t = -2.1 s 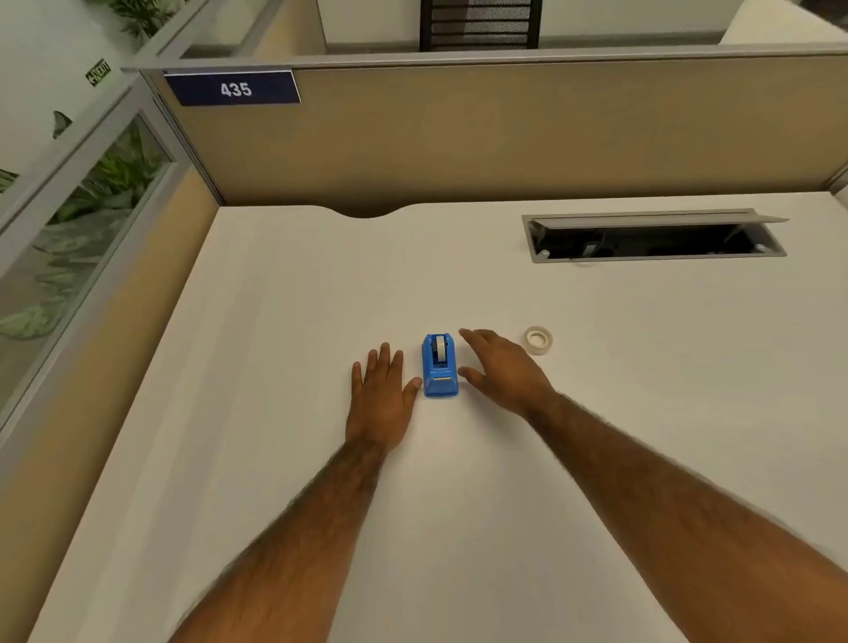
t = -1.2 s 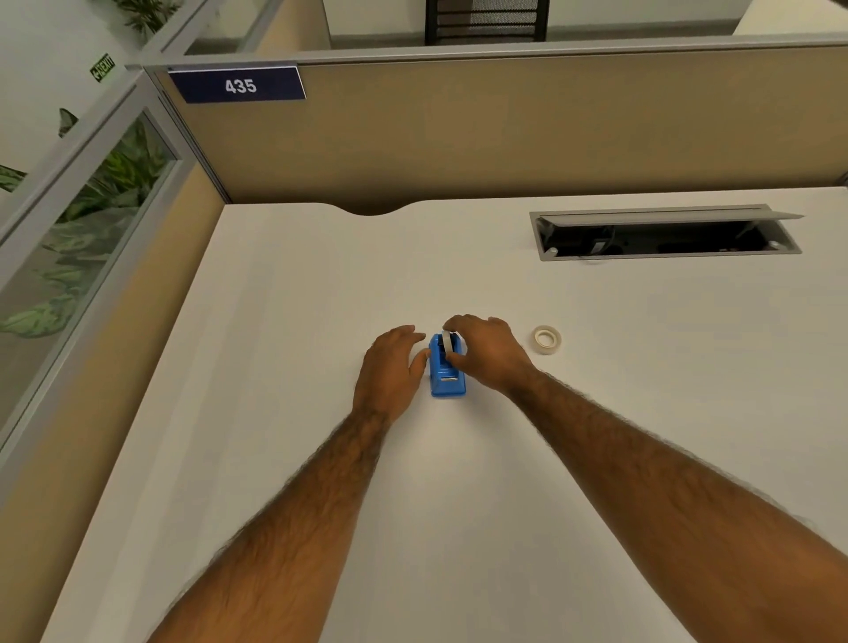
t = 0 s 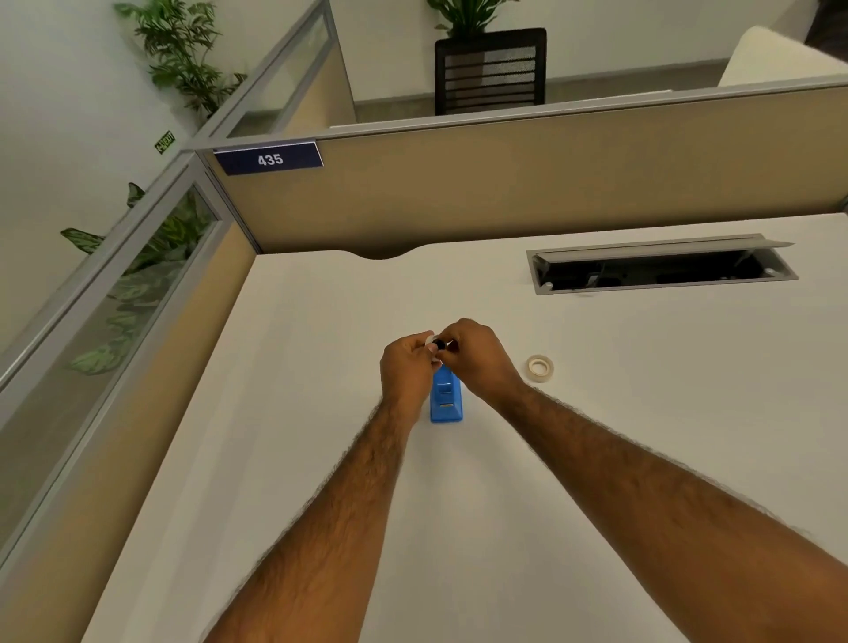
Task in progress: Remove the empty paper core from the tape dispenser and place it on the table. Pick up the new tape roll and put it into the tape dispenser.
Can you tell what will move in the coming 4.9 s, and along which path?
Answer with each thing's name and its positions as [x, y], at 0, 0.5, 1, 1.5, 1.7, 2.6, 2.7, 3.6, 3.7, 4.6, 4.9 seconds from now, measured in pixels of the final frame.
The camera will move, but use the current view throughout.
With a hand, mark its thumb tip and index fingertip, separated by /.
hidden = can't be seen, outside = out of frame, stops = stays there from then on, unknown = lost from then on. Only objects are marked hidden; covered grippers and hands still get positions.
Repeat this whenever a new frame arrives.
black plastic spindle: [440, 345] [432, 342] [439, 337] [468, 356] [471, 355] [437, 349] stops
full roll of clear tape: [538, 367] [538, 367] [538, 367] [538, 367] [538, 367] [538, 367] [538, 367] [492, 350] [468, 344] [441, 347] [440, 349]
left hand: [434, 343]/[441, 338] [423, 339]/[426, 344] [425, 330]/[425, 332] [433, 324]/[430, 326] [434, 325]/[430, 328] [431, 347]/[434, 352] [429, 349]/[431, 352] [427, 359]/[429, 352] [428, 355]/[429, 348] stops
right hand: [435, 347]/[440, 350] [424, 349]/[432, 347] [440, 347]/[446, 343] [470, 363]/[473, 354] [474, 363]/[478, 354] [439, 355]/[442, 342] [461, 346]/[463, 336] [482, 361]/[488, 335] [462, 357]/[465, 330] [435, 356]/[436, 330] [435, 358]/[435, 331]

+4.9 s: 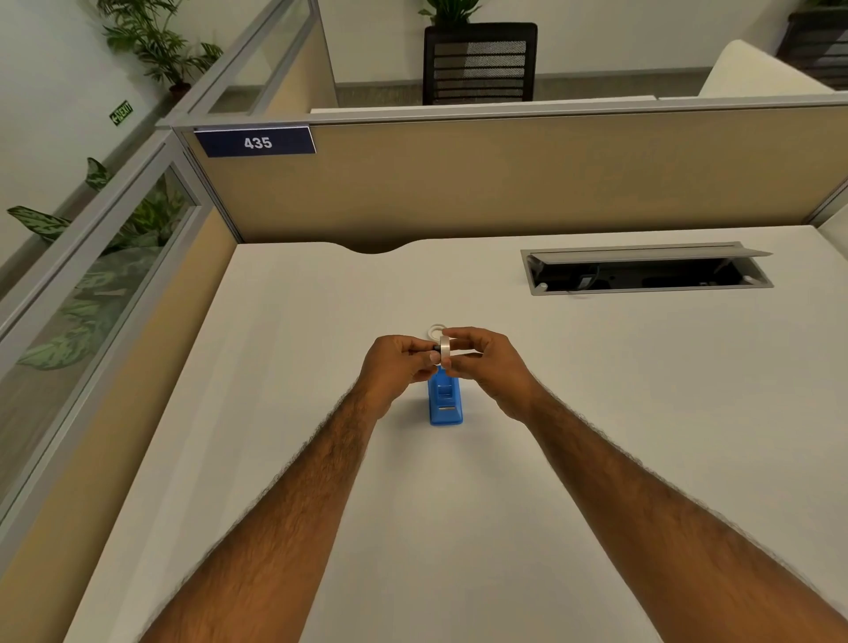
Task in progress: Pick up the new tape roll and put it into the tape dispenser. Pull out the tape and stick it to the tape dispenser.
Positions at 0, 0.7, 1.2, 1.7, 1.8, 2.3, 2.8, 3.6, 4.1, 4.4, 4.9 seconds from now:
full roll of clear tape: [445, 351] [440, 351] [443, 352] [443, 354] [443, 355] [445, 370] [444, 379] stops
left hand: [437, 357]/[437, 347] [426, 345]/[435, 351] [434, 350]/[446, 354] [442, 344]/[444, 354] [442, 347]/[443, 355] [430, 360]/[440, 364] [428, 384]/[424, 367] [447, 384]/[429, 363] [451, 384]/[438, 359] [453, 389]/[438, 362] [453, 391]/[437, 363]
right hand: [442, 362]/[441, 333] [441, 360]/[439, 332] [443, 364]/[440, 335] [441, 363]/[439, 335] [441, 366]/[438, 337] [446, 386]/[444, 356] [444, 391]/[442, 362] [439, 392]/[440, 367] [455, 378]/[450, 364] [450, 376]/[447, 363] [445, 366]/[444, 364]

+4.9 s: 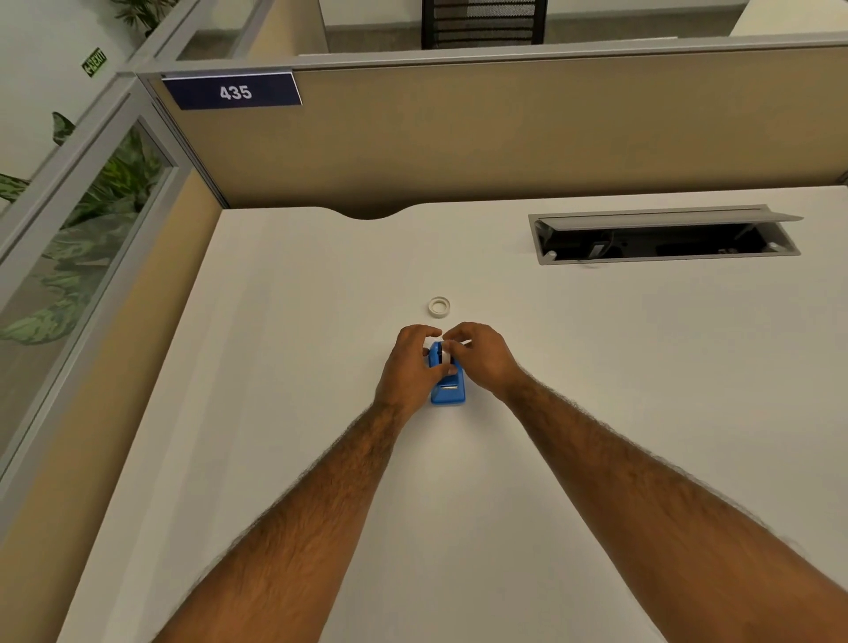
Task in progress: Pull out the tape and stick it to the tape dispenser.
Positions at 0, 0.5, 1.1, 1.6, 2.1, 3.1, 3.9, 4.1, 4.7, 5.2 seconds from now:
right hand: [447, 342]/[446, 340] [444, 353]/[446, 342] [445, 355]/[447, 342] [446, 342]/[444, 342] [444, 352]/[445, 343] [445, 353]/[448, 341] [446, 357]/[448, 343] [446, 344]/[446, 341] [443, 362]/[446, 342] [443, 352]/[446, 340]

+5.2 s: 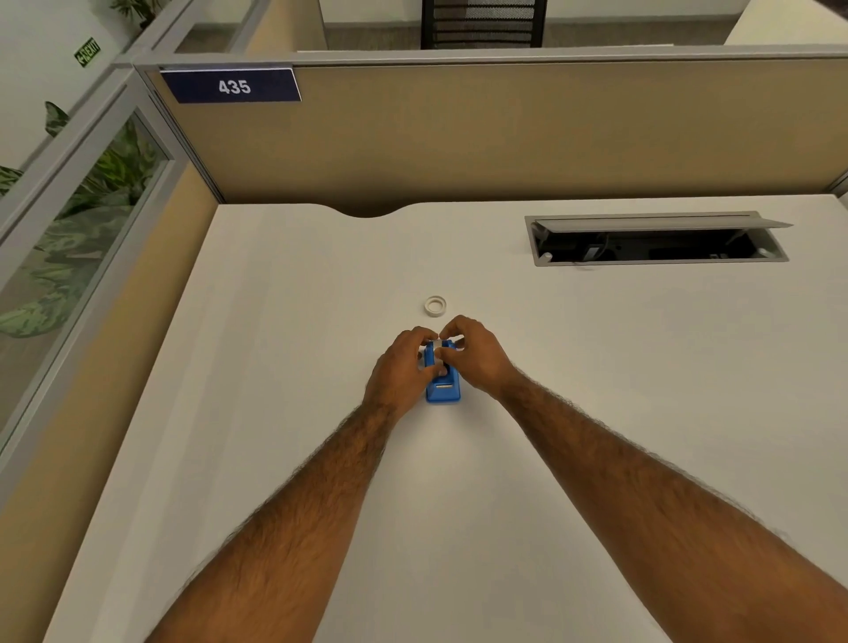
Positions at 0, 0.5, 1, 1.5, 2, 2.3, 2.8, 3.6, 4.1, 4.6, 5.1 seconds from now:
right hand: [439, 351]/[441, 339] [438, 343]/[443, 341] [438, 344]/[444, 343] [443, 349]/[445, 347] [445, 344]/[454, 351] [448, 351]/[458, 356] [444, 343]/[456, 350] [445, 344]/[455, 351] [443, 342]/[453, 351] [446, 357]/[454, 355] [442, 344]/[442, 346]

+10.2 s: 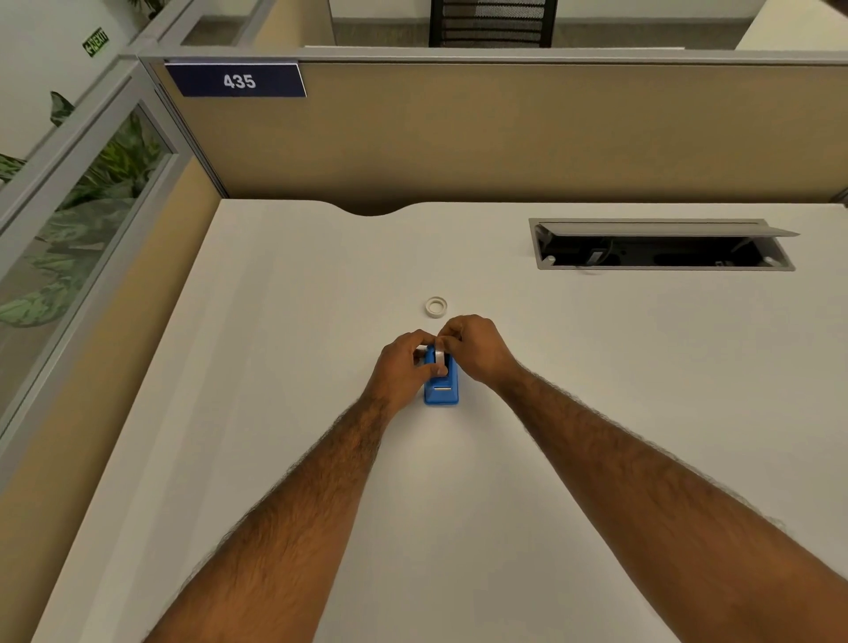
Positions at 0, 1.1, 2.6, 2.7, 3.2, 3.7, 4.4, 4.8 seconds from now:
left hand: [444, 371]/[437, 348] [444, 371]/[437, 347] [442, 403]/[441, 340] stops
right hand: [443, 340]/[441, 347] [448, 346]/[440, 350] [456, 367]/[449, 368] [459, 367]/[453, 367] [468, 386]/[461, 386] [444, 360]/[446, 371] [436, 361]/[437, 368] [441, 368]/[435, 369]

